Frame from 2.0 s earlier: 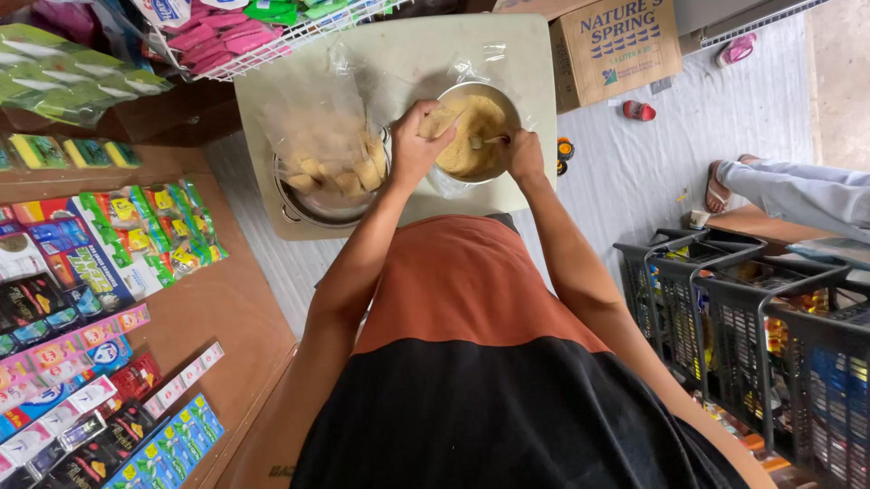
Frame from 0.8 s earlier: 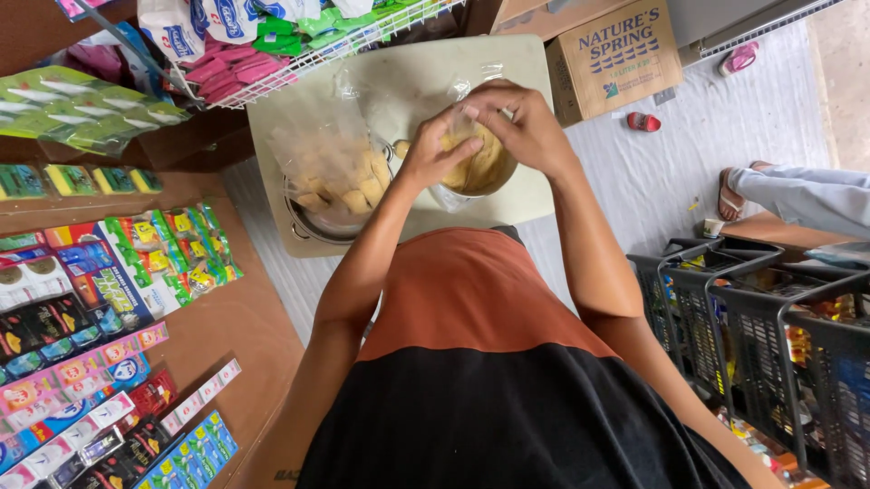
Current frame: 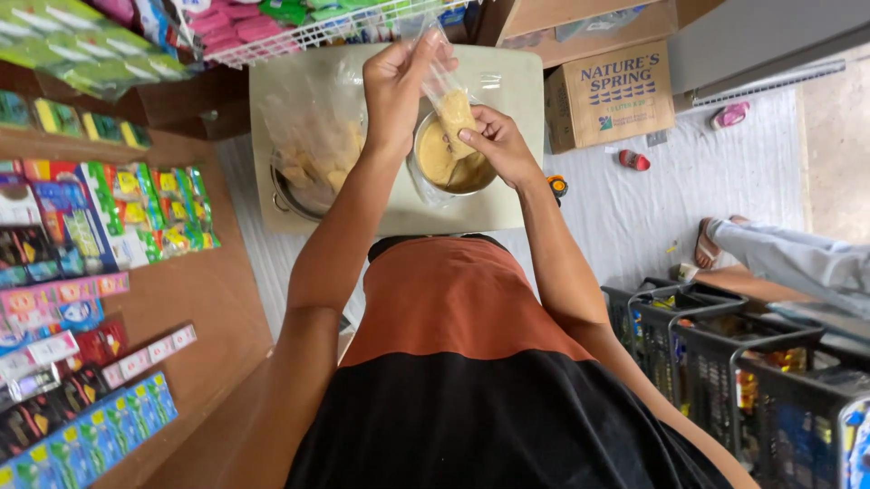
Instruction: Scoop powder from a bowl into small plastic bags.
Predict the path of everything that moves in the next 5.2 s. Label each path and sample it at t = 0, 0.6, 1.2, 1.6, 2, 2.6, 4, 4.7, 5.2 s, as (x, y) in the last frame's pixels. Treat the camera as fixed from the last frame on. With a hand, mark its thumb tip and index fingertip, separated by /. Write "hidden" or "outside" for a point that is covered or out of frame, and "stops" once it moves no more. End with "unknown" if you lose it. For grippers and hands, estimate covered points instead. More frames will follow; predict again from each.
small clear plastic bag: (450, 98) (418, 154) (342, 159) (342, 158) (396, 159) (340, 176) hidden hidden hidden
left hand: (431, 40)/(445, 48) (393, 118)/(411, 114) (249, 111)/(261, 93) (257, 112)/(256, 101) (375, 134)/(374, 113) (339, 173)/(338, 167) (417, 93)/(420, 71) (406, 76)/(407, 74) (425, 73)/(427, 67)
right hand: (460, 133)/(453, 117) (432, 179)/(423, 163) (380, 185)/(373, 163) (380, 184)/(372, 166) (388, 168)/(384, 140) (342, 169)/(335, 163) (471, 129)/(466, 130) (482, 130)/(478, 126) (487, 121)/(484, 116)

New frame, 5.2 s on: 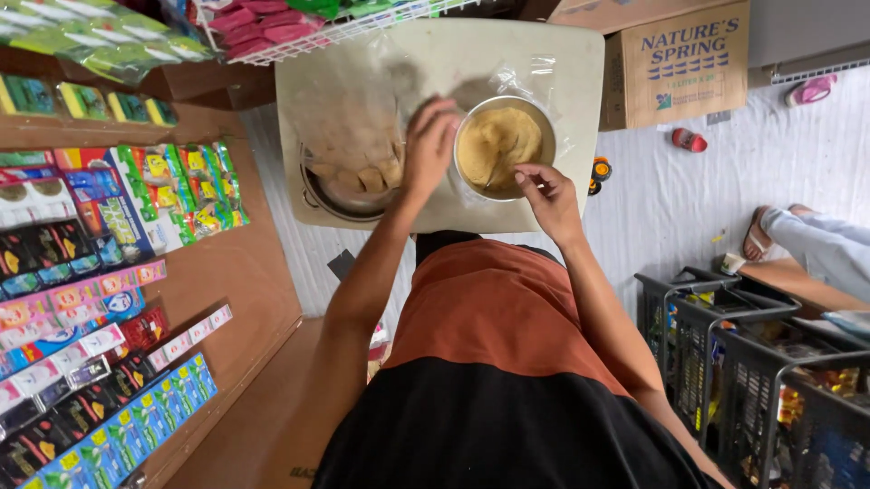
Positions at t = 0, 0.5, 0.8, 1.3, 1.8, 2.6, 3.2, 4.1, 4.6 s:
metal spoon: (493, 166) (493, 166) (493, 166) (493, 166) (493, 166) (493, 166) (493, 166) (501, 180) (516, 150)
small clear plastic bag: hidden (491, 201) (508, 184) (484, 198) (491, 217) (481, 203) (462, 227) (422, 225) (418, 232)
left hand: (455, 122)/(456, 115) (507, 223)/(483, 178) (465, 207)/(466, 198) (419, 206)/(425, 205) (431, 229)/(437, 230) (410, 218)/(419, 224) (463, 230)/(453, 219) (432, 222)/(424, 217) (429, 228)/(420, 226)
right hand: (519, 177)/(516, 170) (520, 185)/(517, 182) (557, 160)/(561, 169) (544, 194)/(549, 172) (539, 210)/(553, 194) (546, 196)/(549, 199) (464, 240)/(471, 237) (515, 186)/(505, 181) (507, 185)/(503, 180)

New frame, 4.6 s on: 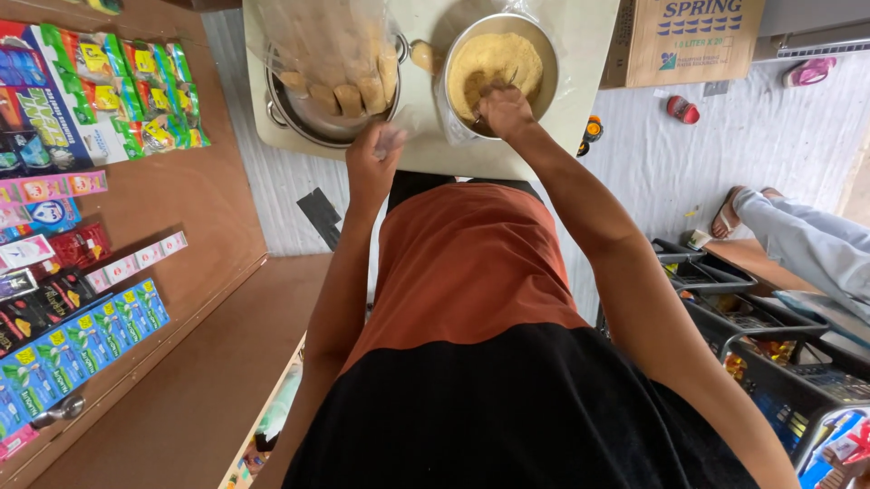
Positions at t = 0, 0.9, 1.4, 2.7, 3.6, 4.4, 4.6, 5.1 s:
metal spoon: (508, 79) (504, 66) (495, 56) (524, 82) (527, 81) (485, 94) (489, 101) (507, 90)
small clear plastic bag: (390, 139) (405, 120) (401, 125) (462, 92) (466, 99) (420, 111) (421, 111) (441, 105)
left hand: (404, 136)/(394, 132) (412, 124)/(402, 119) (409, 132)/(398, 124) (458, 98)/(450, 84) (471, 109)/(460, 87) (430, 120)/(419, 99) (432, 120)/(420, 101) (447, 115)/(435, 93)
right hand: (495, 113)/(491, 108) (520, 81)/(511, 82) (516, 77)/(516, 63) (556, 79)/(550, 69) (566, 86)/(560, 81) (501, 103)/(505, 84) (503, 108)/(502, 90) (531, 92)/(525, 83)

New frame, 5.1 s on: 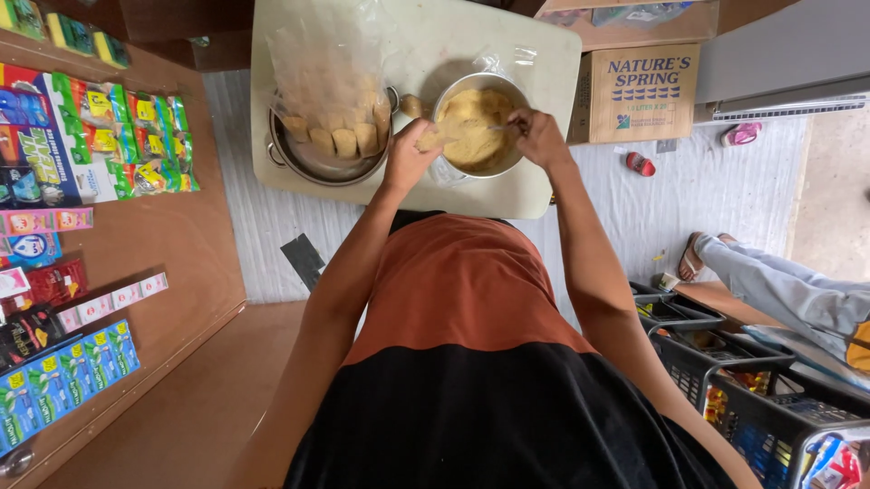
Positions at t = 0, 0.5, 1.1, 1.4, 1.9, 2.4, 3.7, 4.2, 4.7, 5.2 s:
metal spoon: (495, 126) (510, 116) (480, 128) (521, 93) (489, 117) (482, 116) (507, 102) (484, 127) (474, 117) (524, 100)
small clear plastic bag: (436, 137) (453, 133) (457, 135) (442, 138) (421, 143) (425, 143) (450, 129) (433, 134) (415, 145) (444, 140)
left hand: (442, 146)/(432, 126) (455, 144)/(448, 123) (467, 145)/(457, 124) (450, 143)/(442, 126) (433, 148)/(421, 131) (436, 151)/(426, 131) (463, 140)/(456, 117) (439, 145)/(430, 122) (426, 153)/(415, 135) (453, 151)/(445, 128)
right hand: (516, 129)/(510, 121) (539, 114)/(537, 106) (500, 136)/(496, 129) (562, 91)/(555, 90) (486, 115)/(492, 108) (507, 94)/(499, 101) (552, 91)/(543, 95) (497, 105)/(500, 108) (498, 98)/(492, 105) (575, 77)/(561, 85)

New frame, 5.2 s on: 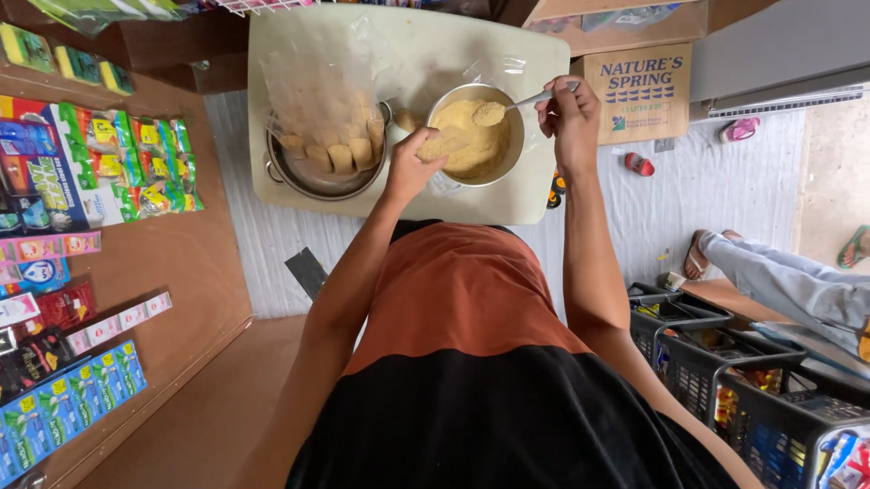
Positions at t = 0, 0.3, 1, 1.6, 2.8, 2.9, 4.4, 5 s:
metal spoon: (514, 105) (507, 115) (506, 90) (475, 135) (499, 121) (495, 124) (475, 134) (502, 109)
small clear plastic bag: (438, 145) (443, 142) (438, 139) (422, 137) (451, 139) (452, 139) (425, 137) (438, 137)
left hand: (447, 156)/(438, 134) (453, 155)/(445, 130) (451, 148)/(442, 128) (433, 146)/(423, 128) (463, 151)/(457, 131) (464, 151)/(457, 130) (437, 146)/(427, 127) (449, 149)/(442, 127)
right hand: (563, 81)/(549, 89) (552, 86)/(540, 98) (556, 84)/(548, 86) (480, 135)/(486, 130) (527, 118)/(519, 112) (522, 120)/(513, 114) (489, 118)/(486, 122) (545, 90)/(533, 96)

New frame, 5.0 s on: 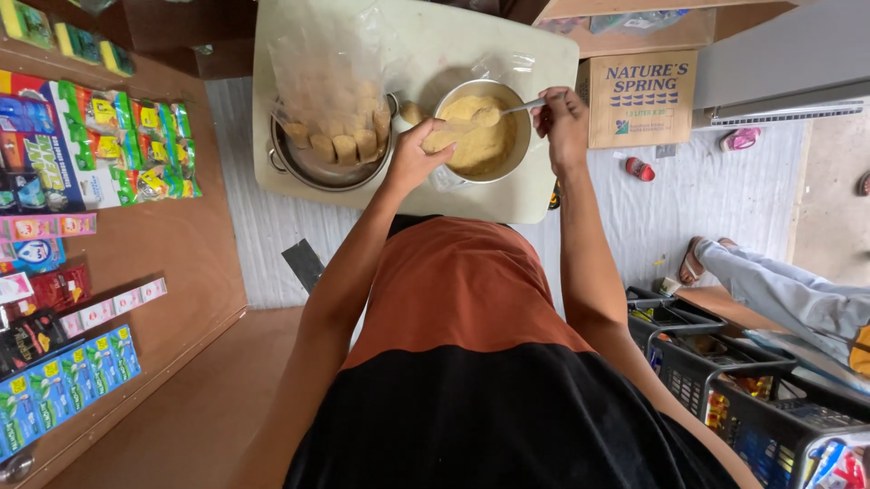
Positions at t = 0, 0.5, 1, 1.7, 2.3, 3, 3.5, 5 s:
metal spoon: (510, 110) (528, 106) (530, 105) (506, 114) (500, 107) (479, 132) (532, 95) (500, 132)
left hand: (455, 147)/(448, 125) (470, 151)/(472, 139) (450, 121)/(467, 130) (457, 125)/(467, 133) (441, 118)/(458, 121) (430, 124)/(444, 121) (447, 120)/(465, 124) (428, 120)/(448, 122)
right hand: (553, 93)/(542, 98) (578, 84)/(567, 90) (581, 84)/(571, 89) (538, 96)/(529, 102) (531, 94)/(524, 98) (502, 120)/(495, 124) (591, 74)/(577, 78) (507, 126)/(509, 122)

